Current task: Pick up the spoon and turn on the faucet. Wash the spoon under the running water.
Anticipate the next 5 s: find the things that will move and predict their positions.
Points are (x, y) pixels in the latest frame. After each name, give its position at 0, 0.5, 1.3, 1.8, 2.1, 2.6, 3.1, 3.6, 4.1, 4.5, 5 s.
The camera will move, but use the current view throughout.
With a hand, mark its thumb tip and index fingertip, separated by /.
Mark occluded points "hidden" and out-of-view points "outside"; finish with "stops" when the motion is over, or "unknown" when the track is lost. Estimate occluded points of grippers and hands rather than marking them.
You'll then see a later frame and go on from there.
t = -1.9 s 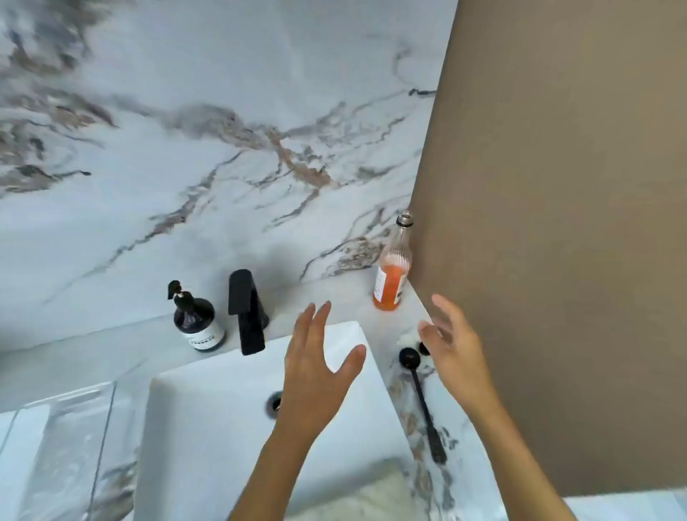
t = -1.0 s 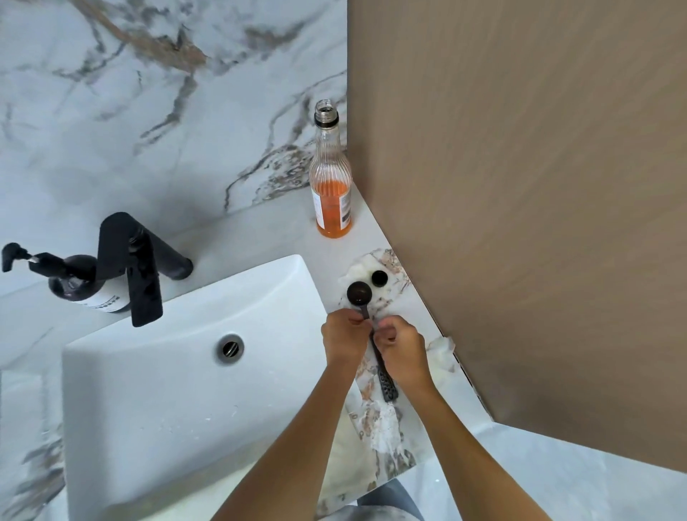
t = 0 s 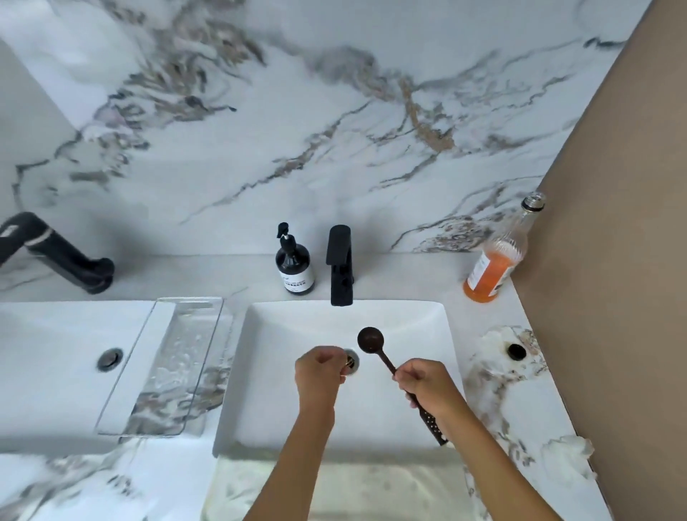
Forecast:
dark long-handled measuring spoon: (401, 381) (390, 365) (389, 361) (390, 369) (390, 369) (385, 341) (388, 336) (387, 324) (388, 319) stops
left hand: (343, 361)/(347, 361) (331, 261)/(335, 272) (317, 321)/(324, 319) (345, 370)/(344, 330) (345, 372)/(345, 343) (345, 361)/(335, 337) (352, 359)/(339, 337) (345, 330)/(346, 325) stops
right hand: (401, 379)/(397, 386) (389, 364)/(385, 370) (387, 360)/(383, 366) (385, 366)/(383, 373) (385, 366)/(389, 376) (422, 333)/(421, 341) (369, 334)/(368, 336) (371, 321)/(369, 323) (370, 316)/(370, 319) stops

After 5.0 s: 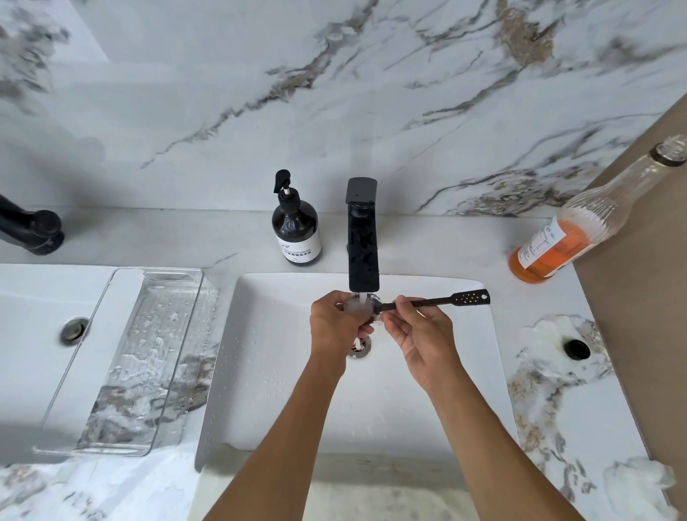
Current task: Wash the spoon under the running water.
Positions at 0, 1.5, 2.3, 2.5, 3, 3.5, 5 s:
dark long-handled measuring spoon: (420, 303) (423, 305) (426, 306) (424, 306) (423, 305) (421, 304) (386, 303)
left hand: (365, 311)/(360, 308) (365, 312)/(374, 316) (365, 313)/(376, 317) (370, 307)/(373, 317) (360, 307)/(372, 316) (365, 305)/(372, 315) (332, 322)/(343, 314)
right hand: (395, 299)/(396, 303) (396, 300)/(398, 304) (400, 301)/(400, 305) (397, 303)/(398, 306) (396, 301)/(396, 304) (396, 301)/(395, 304) (360, 295)/(356, 314)

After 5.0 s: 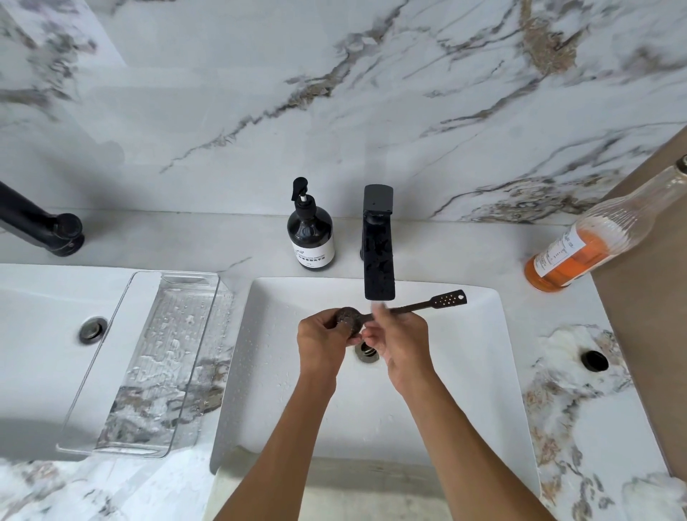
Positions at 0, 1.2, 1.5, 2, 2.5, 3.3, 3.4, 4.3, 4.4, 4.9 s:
dark long-handled measuring spoon: (400, 310) (351, 324) (334, 333) (333, 335) (337, 333) (398, 339) (403, 337) (396, 346) (396, 344) (390, 344)
left hand: (346, 328)/(357, 320) (303, 341)/(307, 334) (289, 347)/(291, 343) (287, 351)/(288, 346) (290, 350)/(293, 343) (346, 328)/(359, 321) (355, 325)/(368, 315) (366, 336)/(377, 333) (368, 336)/(385, 323) (370, 310)/(383, 320)
right hand: (374, 302)/(370, 321) (407, 306)/(405, 308) (381, 308)/(392, 314) (375, 305)/(391, 315) (383, 303)/(397, 314) (351, 321)/(370, 336) (366, 316)/(376, 333) (381, 302)/(388, 334) (385, 305)/(389, 331) (379, 310)/(379, 325)

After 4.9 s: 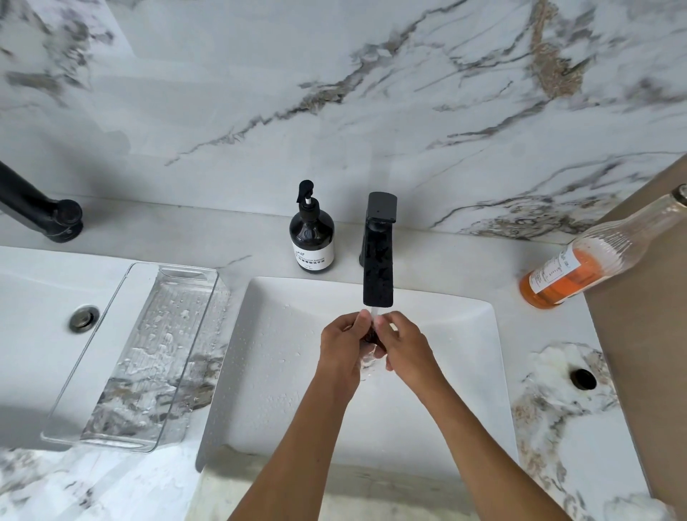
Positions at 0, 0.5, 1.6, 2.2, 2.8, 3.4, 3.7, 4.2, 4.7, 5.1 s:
dark long-handled measuring spoon: (384, 350) (387, 355) (410, 370) (402, 359) (394, 356) (396, 342) (396, 336) (388, 330) stops
left hand: (366, 315)/(378, 327) (373, 310)/(387, 313) (365, 309)/(386, 328) (361, 315)/(378, 325) (347, 309)/(363, 318) (339, 305)/(359, 312) (335, 302)/(355, 309) (326, 297)/(346, 302) (360, 304)/(374, 315) (352, 301)/(369, 318)
right hand: (375, 316)/(374, 331) (375, 319)/(363, 323) (380, 321)/(375, 328) (366, 316)/(375, 329) (365, 318)/(375, 336) (366, 316)/(380, 342) (365, 311)/(380, 337) (364, 308)/(382, 339) (367, 314)/(386, 341) (367, 315)/(378, 343)

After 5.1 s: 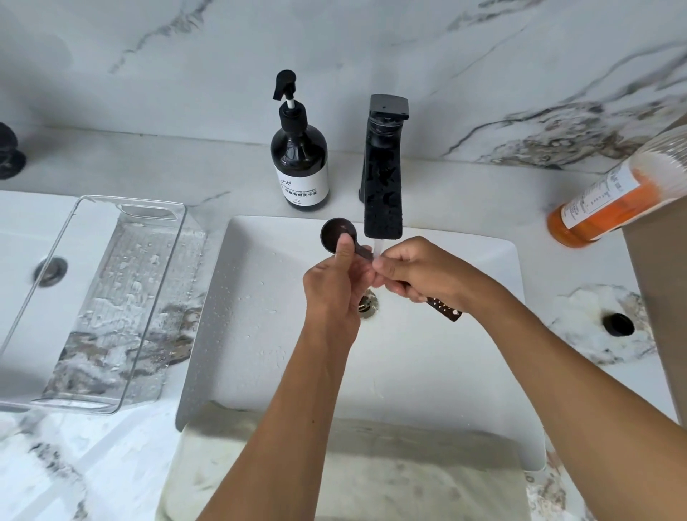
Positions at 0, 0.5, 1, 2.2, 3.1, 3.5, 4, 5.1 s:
dark long-handled measuring spoon: (392, 271) (395, 269) (386, 266) (368, 258) (355, 247) (356, 247) (364, 255) (377, 259)
left hand: (351, 239)/(371, 258) (366, 243)/(379, 253) (349, 237)/(364, 251) (341, 235)/(356, 249) (333, 228)/(342, 242) (341, 232)/(370, 249) (372, 250)/(380, 263) (365, 240)/(381, 259)
right hand: (370, 254)/(382, 288) (360, 243)/(394, 286) (371, 255)/(386, 283) (366, 252)/(380, 278) (365, 246)/(383, 270) (370, 245)/(385, 270) (383, 258)/(394, 284) (395, 263)/(407, 289)

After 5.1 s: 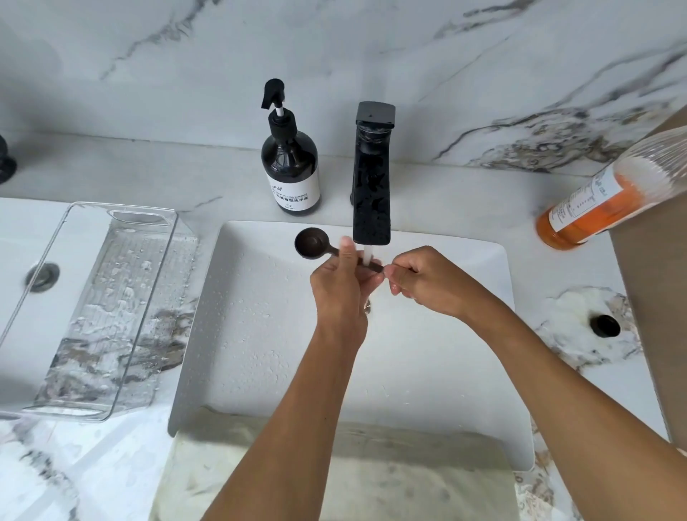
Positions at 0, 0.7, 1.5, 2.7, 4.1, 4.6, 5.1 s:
dark long-handled measuring spoon: (367, 263) (365, 263) (348, 253) (329, 245) (316, 244) (344, 255) (377, 266)
left hand: (355, 244)/(371, 263) (334, 240)/(370, 260) (347, 244)/(362, 257) (336, 236)/(338, 251) (357, 252)/(354, 262) (368, 254)/(362, 265) (360, 251)/(353, 267)
right hand: (386, 267)/(397, 293) (382, 266)/(395, 294) (358, 253)/(375, 286) (358, 244)/(372, 271) (357, 248)/(367, 278) (390, 263)/(400, 291) (425, 280)/(434, 308)

